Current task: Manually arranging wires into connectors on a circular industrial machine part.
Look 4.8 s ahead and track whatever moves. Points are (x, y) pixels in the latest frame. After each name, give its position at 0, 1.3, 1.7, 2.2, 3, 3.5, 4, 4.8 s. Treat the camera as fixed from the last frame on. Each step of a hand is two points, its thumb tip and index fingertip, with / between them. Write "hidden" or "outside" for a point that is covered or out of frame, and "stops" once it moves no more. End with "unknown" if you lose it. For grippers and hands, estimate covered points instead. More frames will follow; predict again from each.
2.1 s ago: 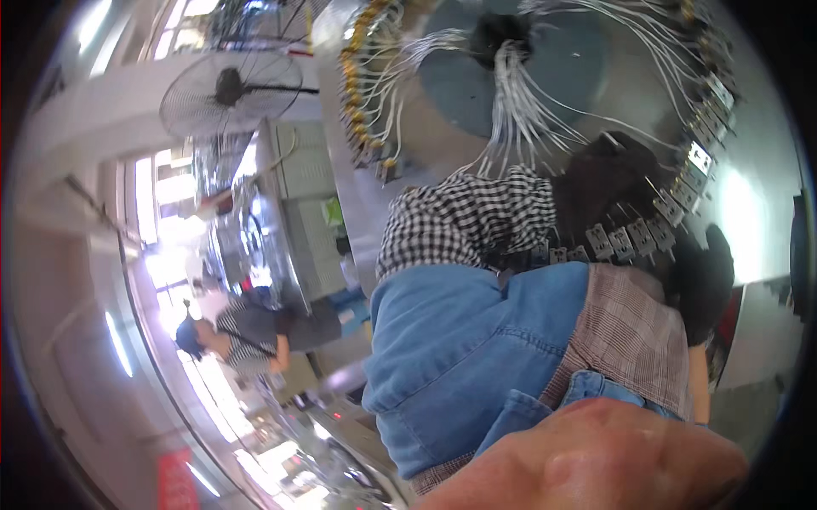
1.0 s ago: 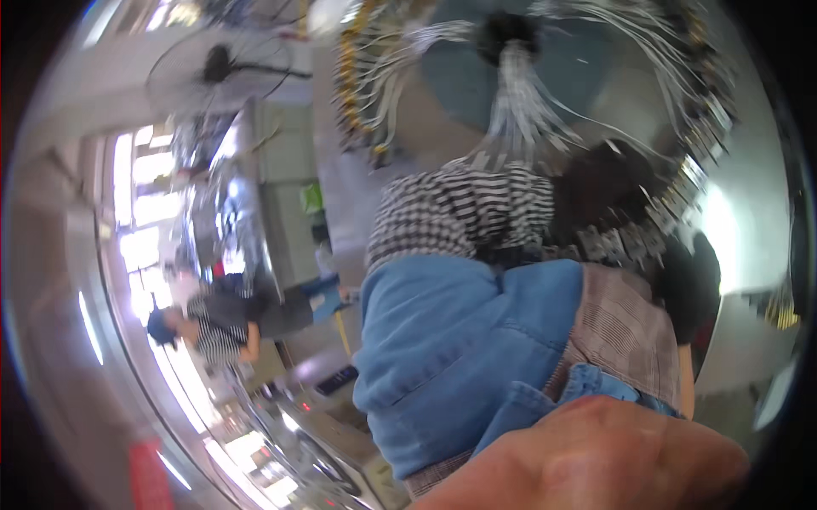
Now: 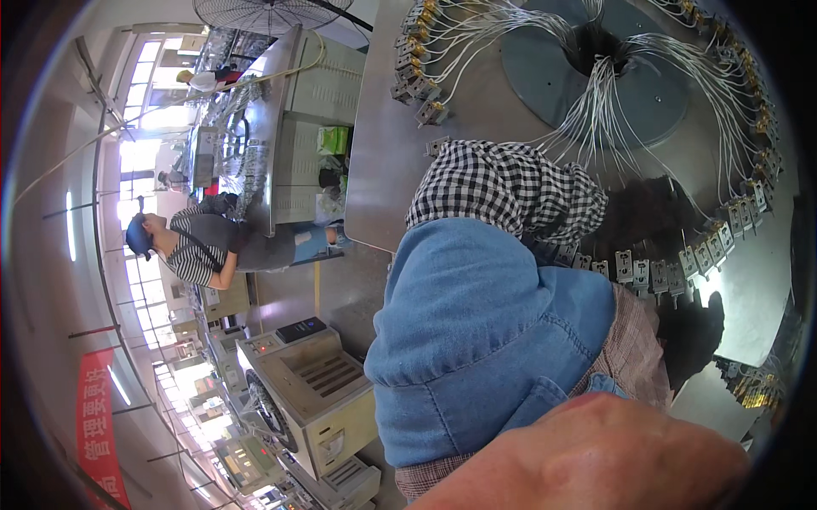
left hand: (674, 241)/(684, 231) (681, 255)/(678, 244) (678, 227)/(682, 233) (686, 209)/(686, 225) stops
right hand: (681, 310)/(695, 291) (677, 317)/(701, 302) (673, 299)/(706, 300) (672, 307)/(709, 307) (672, 305)/(705, 303) (673, 306)/(699, 307) (679, 308)/(714, 305) (671, 303)/(706, 302)

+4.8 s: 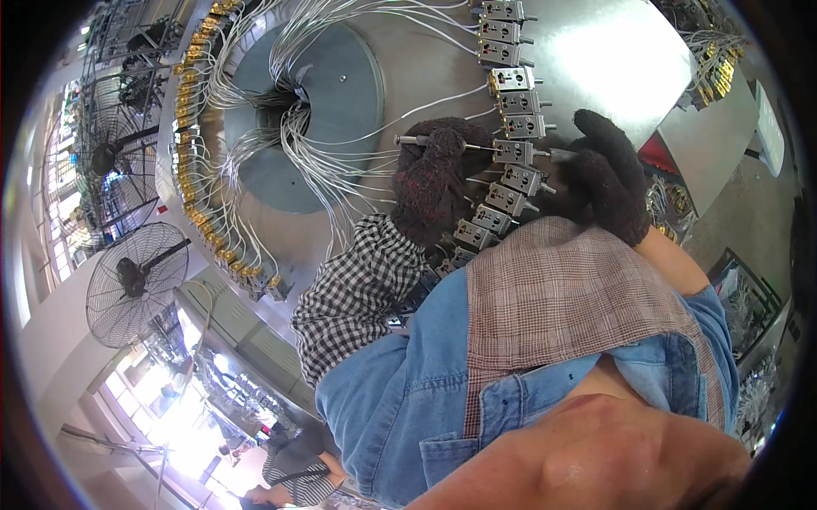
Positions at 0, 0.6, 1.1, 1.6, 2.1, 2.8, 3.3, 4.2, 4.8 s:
slim metal screwdriver: (429, 142) (434, 122) outside outside outside outside outside outside outside
small gray-handled adjusting tool: (563, 154) (550, 112) outside outside outside outside outside outside outside
left hand: (445, 130)/(465, 126) (447, 116)/(470, 112) outside outside outside outside outside outside outside
right hand: (555, 181)/(575, 143) (573, 110)/(539, 90) outside unknown

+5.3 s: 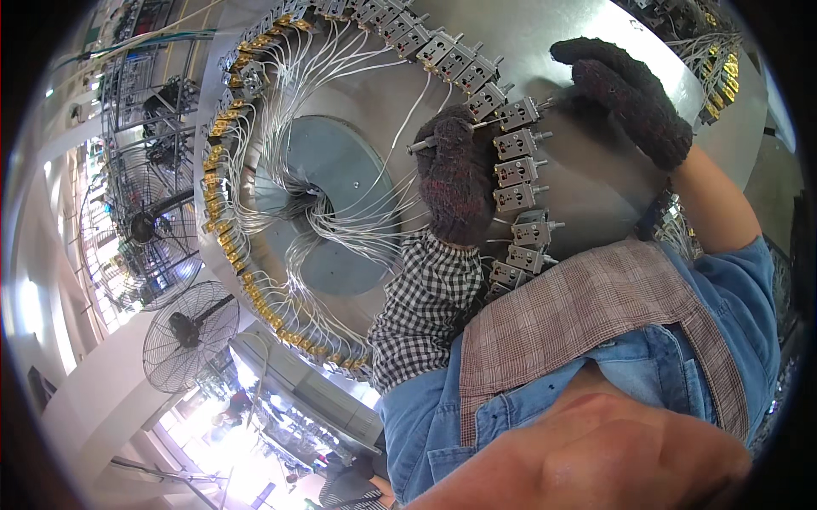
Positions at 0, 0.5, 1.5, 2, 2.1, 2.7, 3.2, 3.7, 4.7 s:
slim metal screwdriver: (438, 139) (438, 140) (436, 137) (438, 139) (436, 140) (432, 172) (433, 163) stops
small gray-handled adjusting tool: (568, 93) (566, 93) (564, 91) (566, 94) (564, 94) (569, 127) (563, 126) stops
left hand: (465, 123)/(461, 111) (457, 123)/(458, 114) (451, 119)/(456, 109) (466, 130)/(472, 117) (464, 128)/(468, 113) (444, 160)/(460, 147) (452, 150)/(463, 141) (451, 149)/(468, 140) (454, 155)/(466, 139)
right hand: (581, 67)/(560, 54) (588, 74)/(562, 50) (580, 77)/(559, 50) (586, 73)/(557, 45) (587, 73)/(559, 43) (594, 114)/(574, 72) (587, 113)/(566, 77) (585, 104)/(564, 83) (592, 112)/(562, 77)

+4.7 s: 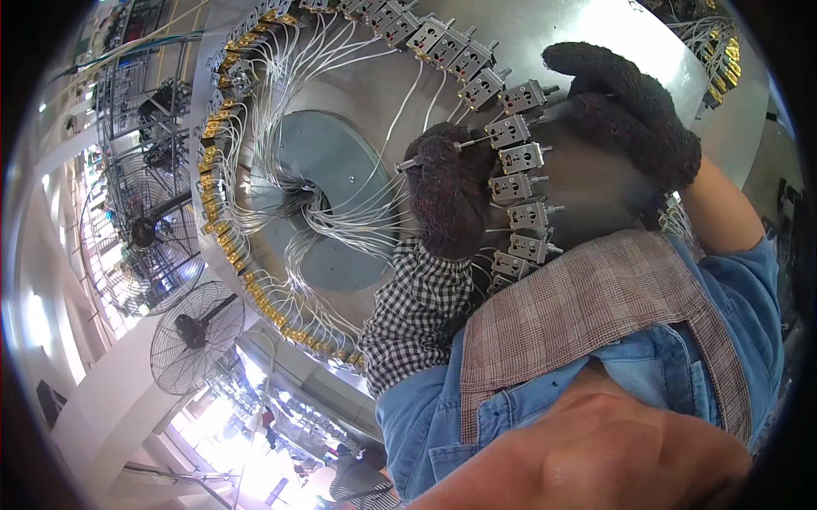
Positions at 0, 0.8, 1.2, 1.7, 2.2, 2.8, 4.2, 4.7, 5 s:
slim metal screwdriver: (426, 158) (426, 159) (427, 158) (429, 156) (427, 157) (427, 156) (437, 174) (435, 171) (434, 168)
small gray-handled adjusting tool: (559, 111) (560, 113) (559, 108) (559, 107) (559, 110) (557, 107) (573, 138) (572, 132) (579, 131)
left hand: (449, 148)/(461, 131) (453, 147)/(459, 133) (443, 145)/(459, 133) (442, 139)/(458, 133) (438, 140)/(460, 130) (440, 144)/(453, 132) (444, 169)/(458, 147) (438, 163)/(452, 143) (442, 161)/(456, 141)
right hand: (591, 101)/(559, 65) (577, 86)/(556, 64) (577, 96)/(551, 59) (577, 83)/(554, 57) (578, 85)/(553, 49) (580, 89)/(550, 52) (601, 125)/(577, 95) (597, 121)/(570, 96) (599, 133)/(581, 90)

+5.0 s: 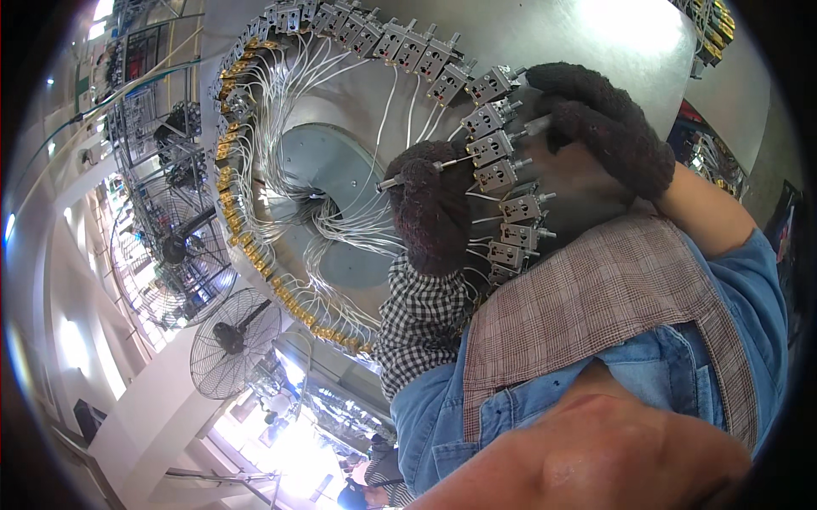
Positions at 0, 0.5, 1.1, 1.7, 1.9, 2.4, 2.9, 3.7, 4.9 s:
slim metal screwdriver: (410, 176) (416, 177) (421, 176) (428, 174) (429, 175) (435, 177) (441, 180) stops
small gray-handled adjusting tool: (539, 124) (547, 124) (554, 125) (561, 124) (564, 123) (569, 121) (572, 118) (580, 117) (585, 117)
left hand: (414, 170)/(428, 148) (437, 167)/(443, 150) (434, 166)/(440, 156) (446, 164)/(454, 153) (446, 164)/(454, 153) (448, 169)/(459, 147) (449, 168)/(463, 152) (462, 169)/(471, 153) (464, 162)/(476, 147)
right hand: (559, 122)/(537, 82) (567, 110)/(543, 87) (573, 94)/(550, 89) (586, 118)/(560, 87) (586, 109)/(565, 87) (594, 116)/(567, 90) (593, 98)/(569, 92) (605, 96)/(575, 77) (608, 86)/(577, 73)

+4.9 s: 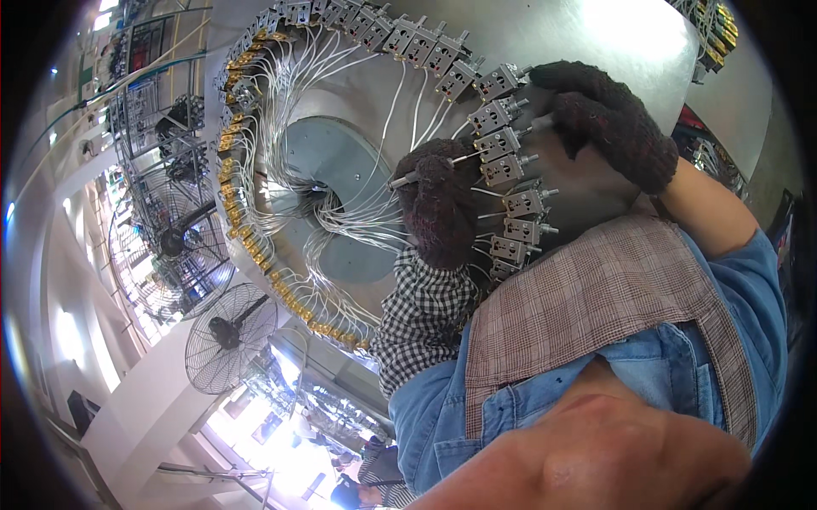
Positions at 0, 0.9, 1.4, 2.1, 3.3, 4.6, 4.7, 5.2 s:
slim metal screwdriver: (420, 175) (419, 172) (421, 173) (422, 172) (424, 174) (424, 170) (425, 171) (433, 194)
small gray-handled adjusting tool: (543, 122) (545, 121) (548, 121) (546, 123) (549, 125) (551, 120) (552, 121) (569, 142)
left hand: (435, 162)/(448, 150) (428, 167)/(441, 149) (428, 166)/(446, 152) (429, 165)/(444, 148) (440, 165)/(449, 152) (428, 166)/(448, 148) (428, 167)/(449, 152) (430, 184)/(460, 166)
right hand: (561, 95)/(538, 84) (564, 103)/(540, 88) (569, 100)/(543, 81) (561, 98)/(546, 96) (565, 98)/(548, 101) (571, 99)/(543, 79) (574, 100)/(547, 79) (593, 127)/(568, 96)

